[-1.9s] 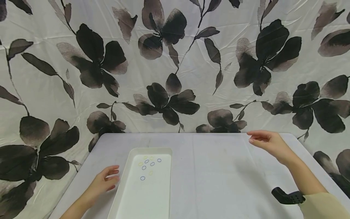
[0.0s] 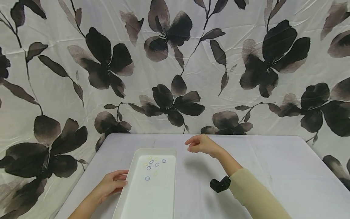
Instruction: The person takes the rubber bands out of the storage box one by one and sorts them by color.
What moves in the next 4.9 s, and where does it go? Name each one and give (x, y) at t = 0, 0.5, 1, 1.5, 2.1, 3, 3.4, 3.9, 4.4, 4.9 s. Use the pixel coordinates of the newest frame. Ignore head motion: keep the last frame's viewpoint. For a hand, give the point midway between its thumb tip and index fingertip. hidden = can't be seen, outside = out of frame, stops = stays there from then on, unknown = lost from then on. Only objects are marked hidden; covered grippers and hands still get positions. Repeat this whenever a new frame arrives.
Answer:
blue rubber band: (164, 161) (164, 161) (164, 161) hidden hidden (160, 164) (157, 165) (158, 161) (162, 158) (173, 156)
right hand: (182, 147) (169, 150) (160, 155) (157, 158) (160, 159) (157, 163) (154, 164) (153, 160) (157, 156) (167, 154)

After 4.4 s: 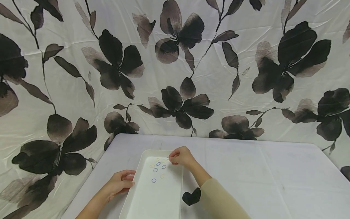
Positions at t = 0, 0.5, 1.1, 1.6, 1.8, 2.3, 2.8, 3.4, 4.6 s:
blue rubber band: (170, 161) (180, 159) (193, 162) (197, 164) (198, 165) (199, 167) stops
right hand: (164, 158) (175, 157) (188, 159) (192, 162) (193, 163) (194, 164) (196, 162) (186, 156) (163, 165)

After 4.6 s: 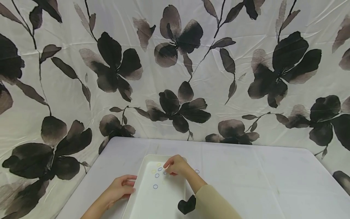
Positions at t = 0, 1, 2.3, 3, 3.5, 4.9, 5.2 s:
yellow rubber band: (164, 182) (164, 183) (165, 179) (171, 175) (180, 176) (196, 182) (196, 186)
right hand: (160, 169) (159, 180) (161, 176) (166, 173) (174, 174) (191, 179) (191, 182)

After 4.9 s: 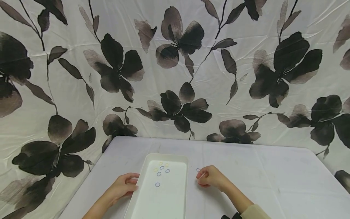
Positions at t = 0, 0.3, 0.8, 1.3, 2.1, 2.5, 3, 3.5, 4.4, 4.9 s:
yellow rubber band: (197, 182) (198, 186) (198, 188) stops
right hand: (192, 179) (192, 182) (193, 185) (192, 185) (186, 171) (176, 168) (167, 168) (162, 170) stops

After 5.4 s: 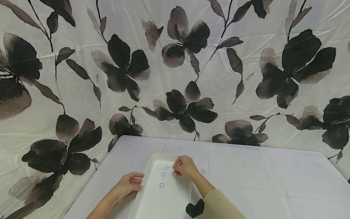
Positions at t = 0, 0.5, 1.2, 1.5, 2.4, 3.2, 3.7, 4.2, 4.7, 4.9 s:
blue rubber band: (174, 168) (181, 166) (195, 165) (203, 168) (210, 172) stops
right hand: (169, 166) (176, 164) (190, 163) (198, 166) (205, 169) (207, 165) (194, 159) (175, 164) (162, 174) (158, 179)

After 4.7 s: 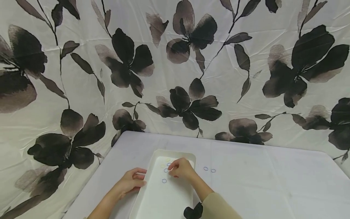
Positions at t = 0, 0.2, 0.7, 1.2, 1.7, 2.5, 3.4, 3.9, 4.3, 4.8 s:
blue rubber band: (164, 181) (164, 181) (164, 181) (164, 182) (166, 178) (172, 172) (188, 167) (200, 165) (209, 167) (219, 170)
right hand: (164, 171) (161, 176) (159, 179) (160, 181) (164, 177) (168, 171) (183, 165) (195, 163) (204, 165) (214, 169)

